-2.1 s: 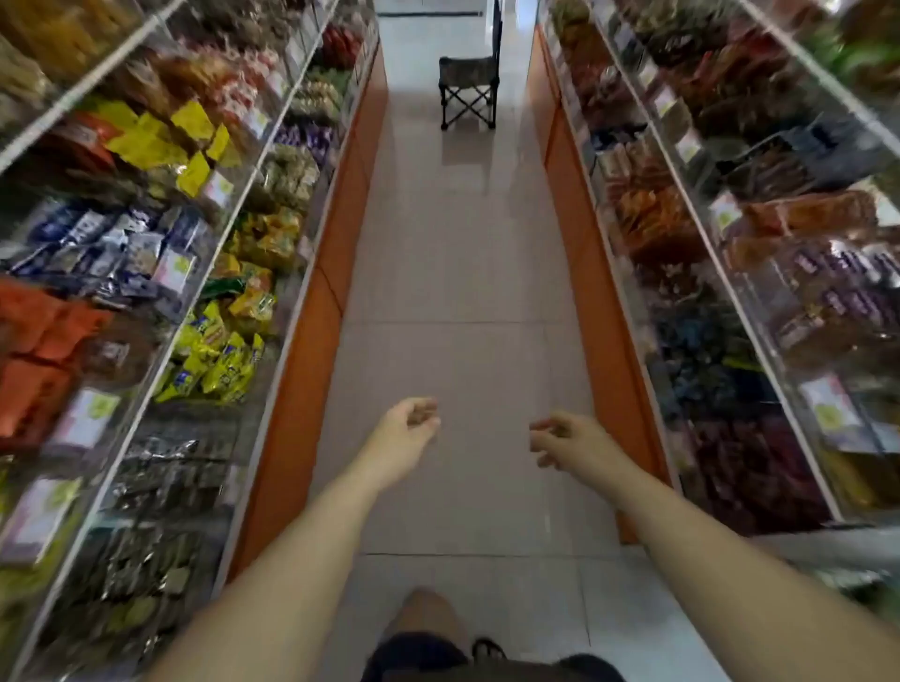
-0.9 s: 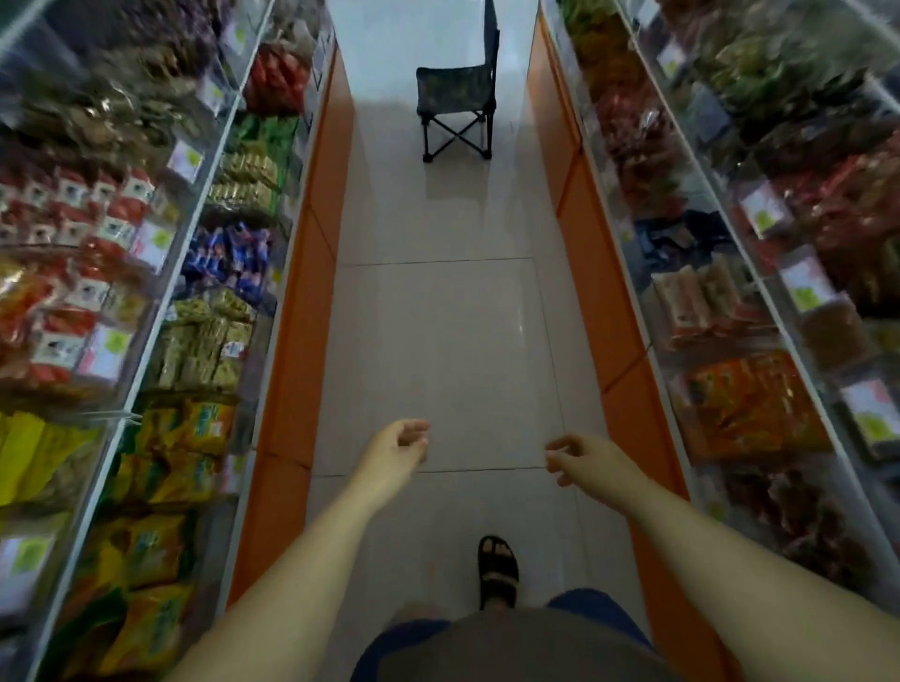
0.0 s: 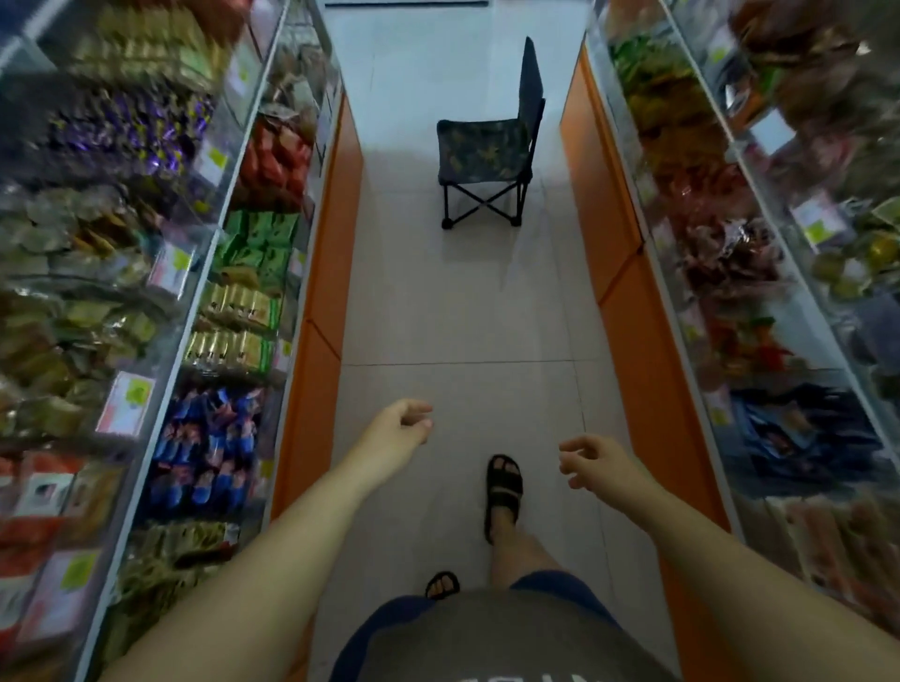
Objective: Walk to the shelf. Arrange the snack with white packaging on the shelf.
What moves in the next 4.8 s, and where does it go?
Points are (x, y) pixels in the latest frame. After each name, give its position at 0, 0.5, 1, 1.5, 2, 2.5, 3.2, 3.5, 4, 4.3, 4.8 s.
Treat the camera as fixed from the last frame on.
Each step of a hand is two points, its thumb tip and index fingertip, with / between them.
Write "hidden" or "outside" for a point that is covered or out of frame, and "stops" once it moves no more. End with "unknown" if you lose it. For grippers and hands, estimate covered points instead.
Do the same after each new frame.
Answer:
white snack pouch: hidden hidden hidden hidden hidden hidden hidden (293, 70) (294, 91) (294, 91) (291, 31)
left hand: (428, 409)/(430, 396) (445, 231)/(446, 229) (403, 122)/(404, 125) (429, 17)/(430, 19) (355, 41)/(355, 42) outside (303, 7)/(301, 13) (304, 65)/(293, 66) (307, 94)/(290, 80) (305, 93)/(286, 82) (292, 32)/(281, 13)
right hand: (560, 444)/(557, 438) (540, 191)/(536, 198) (489, 87)/(487, 95) (503, 37)/(502, 48) outside outside outside (313, 53)/(293, 44) (315, 73)/(302, 66) (318, 70)/(306, 66) (320, 43)/(316, 38)

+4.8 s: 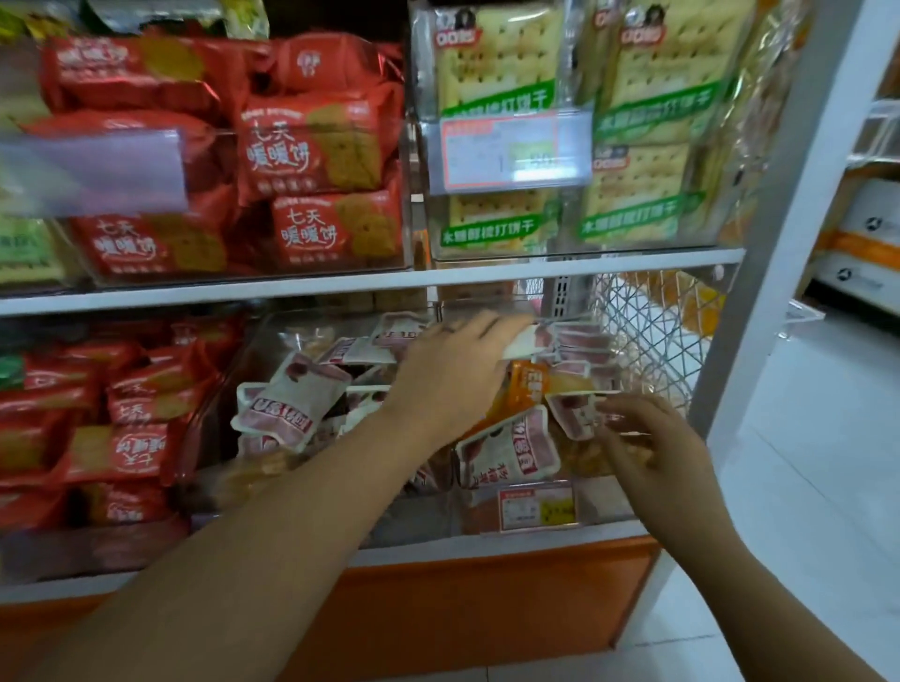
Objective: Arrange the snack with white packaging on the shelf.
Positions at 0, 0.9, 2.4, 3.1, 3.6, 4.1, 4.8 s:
white snack pouch: (517, 345) (495, 401) (495, 401) hidden hidden hidden hidden
white snack pouch: (364, 408) (383, 418) (476, 340) (480, 371) (480, 371) (480, 371) hidden
white snack pouch: (291, 402) (291, 402) (291, 402) (291, 402) (282, 401) (266, 397) (472, 371)
left hand: (506, 348)/(530, 298) (380, 421)/(389, 396) (481, 336)/(471, 313) (377, 397)/(386, 363) (230, 451)/(242, 432) (219, 455)/(236, 431) (252, 452)/(271, 439)
right hand: (597, 430)/(591, 414) (530, 445)/(519, 423) (581, 380)/(564, 360) (534, 393)/(519, 369) (296, 410)/(295, 358) (278, 416)/(274, 390) (488, 351)/(481, 336)

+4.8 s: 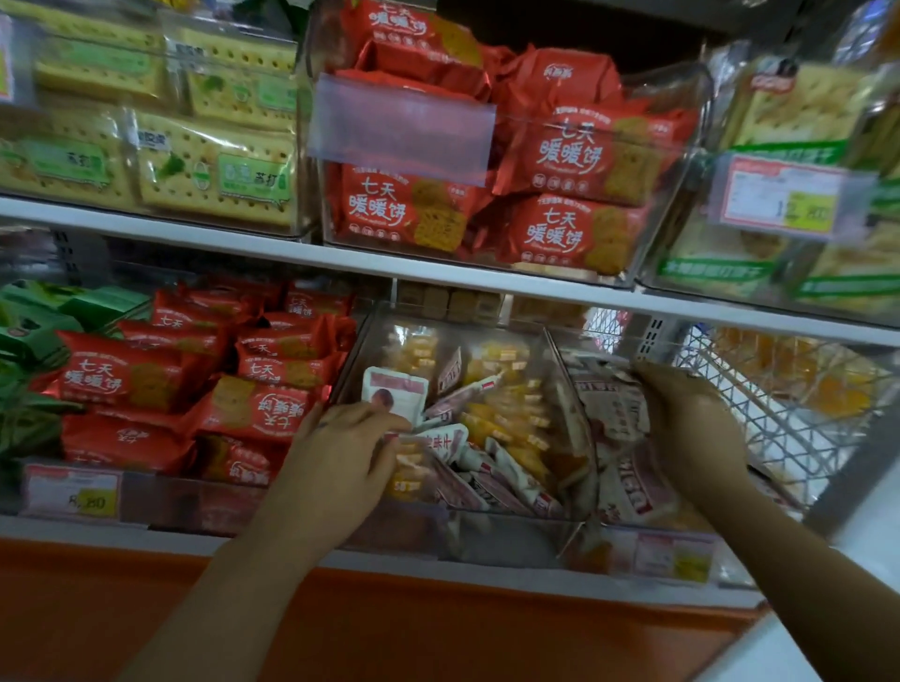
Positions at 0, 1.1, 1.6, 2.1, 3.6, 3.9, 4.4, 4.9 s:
white snack pouch: (616, 402) (635, 404) hidden hidden hidden hidden hidden hidden
bunch of white snack pouches: (513, 481) (489, 484) (524, 417) (653, 376) (659, 384) stops
left hand: (392, 439)/(407, 429) (392, 443)/(408, 435) (430, 450)/(439, 451) (457, 459)/(461, 458) (423, 464)/(436, 449) (425, 461)/(437, 446) stops
right hand: (638, 386)/(624, 369) (485, 480)/(511, 468) (567, 417)/(588, 435) (674, 382)/(681, 407) (501, 468)/(483, 428) (507, 466)/(509, 448) (499, 432)/(467, 419) (482, 458)/(494, 440)

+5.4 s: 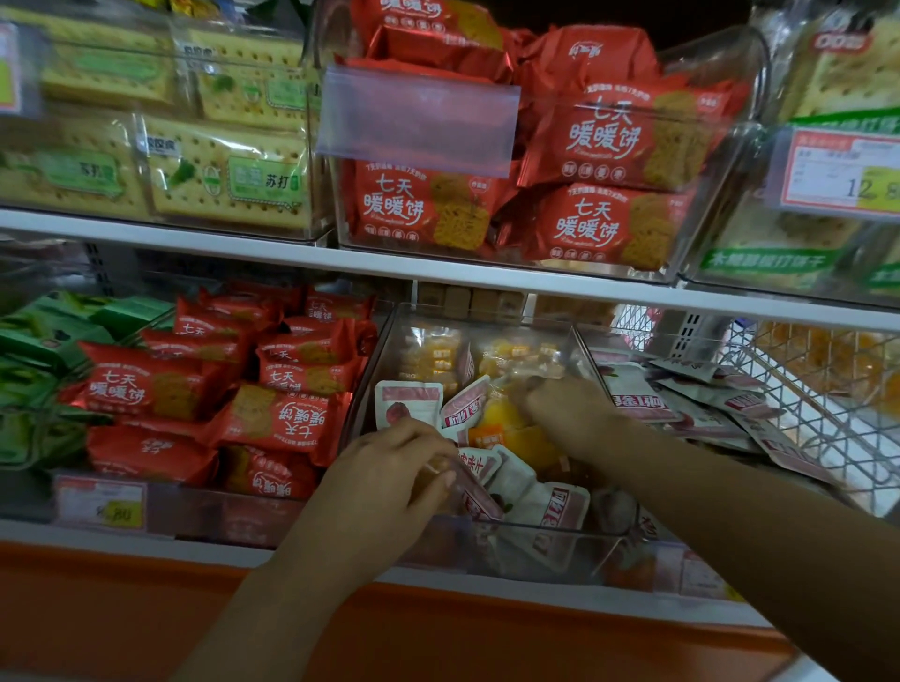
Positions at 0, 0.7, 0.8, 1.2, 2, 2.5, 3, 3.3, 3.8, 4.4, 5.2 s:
white snack pouch: (541, 513) (523, 444) (520, 414) (653, 386) (673, 370) stops
pair of white snack pouches: (465, 366) (465, 366) (465, 366) (465, 366) (465, 366) (470, 377) (474, 389) (476, 396) (472, 386) (388, 360) (399, 368)
white snack pouch: (464, 406) (464, 406) (464, 406) (464, 406) (464, 406) hidden hidden hidden hidden (475, 379) (496, 341)
left hand: (451, 471)/(462, 456) (451, 468)/(463, 453) (450, 469)/(462, 454) (448, 471)/(462, 460) (458, 472)/(466, 457) (486, 392)/(494, 365) (482, 407)/(479, 399) (491, 387)/(459, 398) (482, 359)/(460, 381) (351, 349)/(361, 353) (377, 367)/(386, 374)
right hand: (541, 400)/(512, 384) (527, 432)/(516, 413) (533, 398)/(531, 376) (688, 378)/(683, 360) (524, 430)/(499, 391) (538, 411)/(517, 378) (539, 415)/(513, 377) (540, 416)/(507, 368) (542, 415)/(516, 388) (502, 394)/(488, 358) (542, 338)/(524, 329)

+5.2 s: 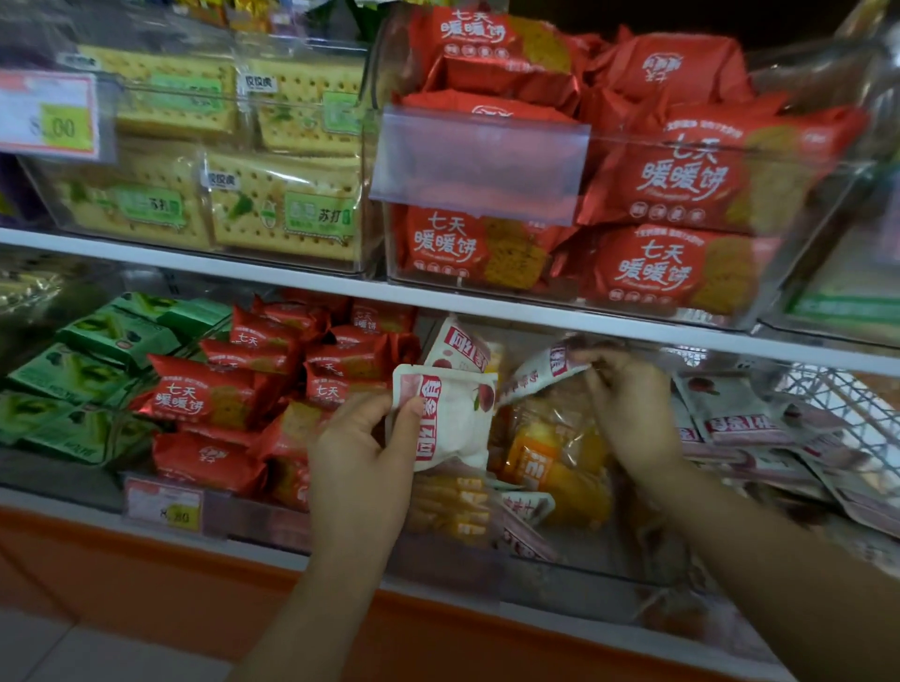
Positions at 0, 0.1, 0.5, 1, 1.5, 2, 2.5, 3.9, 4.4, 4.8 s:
pair of white snack pouches: (446, 405) (493, 413) (765, 444) (753, 416) (726, 434) (864, 425) (742, 415) (733, 410) stops
white snack pouch: (546, 370) (602, 373) outside outside (865, 413) hidden hidden hidden hidden hidden
white snack pouch: (525, 506) (525, 506) (525, 506) (525, 506) hidden hidden hidden (515, 491) stops
left hand: (423, 399)/(432, 405) (463, 404)/(465, 409) (718, 416)/(715, 429) (709, 376)/(694, 401) (704, 370)/(674, 365) (791, 411)/(774, 371) (736, 453)/(716, 387) (475, 524)/(475, 467) (489, 534)/(474, 460) (485, 533)/(473, 455)
right hand: (595, 365)/(575, 354) (650, 366)/(630, 357) outside (875, 460)/(869, 433) (816, 427)/(822, 391) (871, 420)/(898, 386) (799, 414)/(795, 380) (500, 517)/(517, 499) (499, 499)/(485, 436) (494, 498)/(469, 428)

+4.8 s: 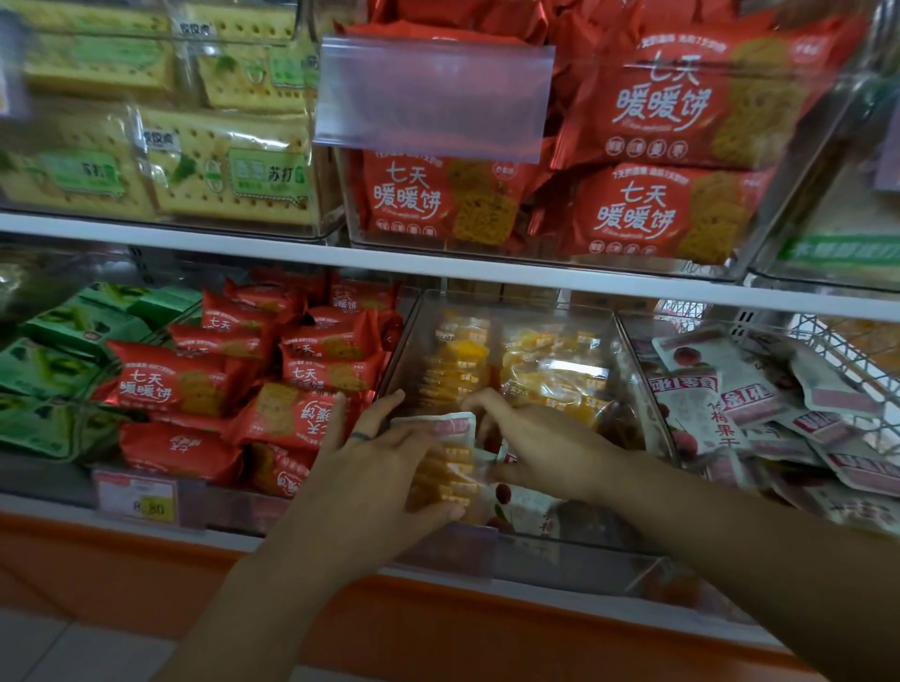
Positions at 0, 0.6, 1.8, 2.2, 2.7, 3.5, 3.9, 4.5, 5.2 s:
white snack pouch: (506, 461) (495, 459) (633, 389) (748, 388) (794, 374) (799, 358) (799, 358) (799, 358) hidden
white snack pouch: (436, 432) (434, 429) (511, 462) (509, 460) (602, 387) (728, 390) (693, 361) (690, 360) hidden
white snack pouch: (527, 509) (527, 509) (527, 509) (527, 509) (527, 509) (527, 509) (527, 509) (544, 501) (639, 381)
left hand: (466, 508)/(456, 430) (467, 508)/(452, 435) (476, 419)/(486, 387) (497, 435)/(513, 425) (575, 348)/(561, 351) (687, 339)/(654, 338) (586, 456)/(591, 449) (580, 506)/(577, 487) (676, 340)/(655, 323)
right hand: (480, 474)/(451, 404) (482, 466)/(459, 430) (681, 383)/(681, 364) (809, 379)/(802, 371) (874, 369)/(846, 357) (772, 463)/(739, 375) (727, 383)/(699, 339) (725, 407)/(685, 355) (743, 360)/(712, 325)

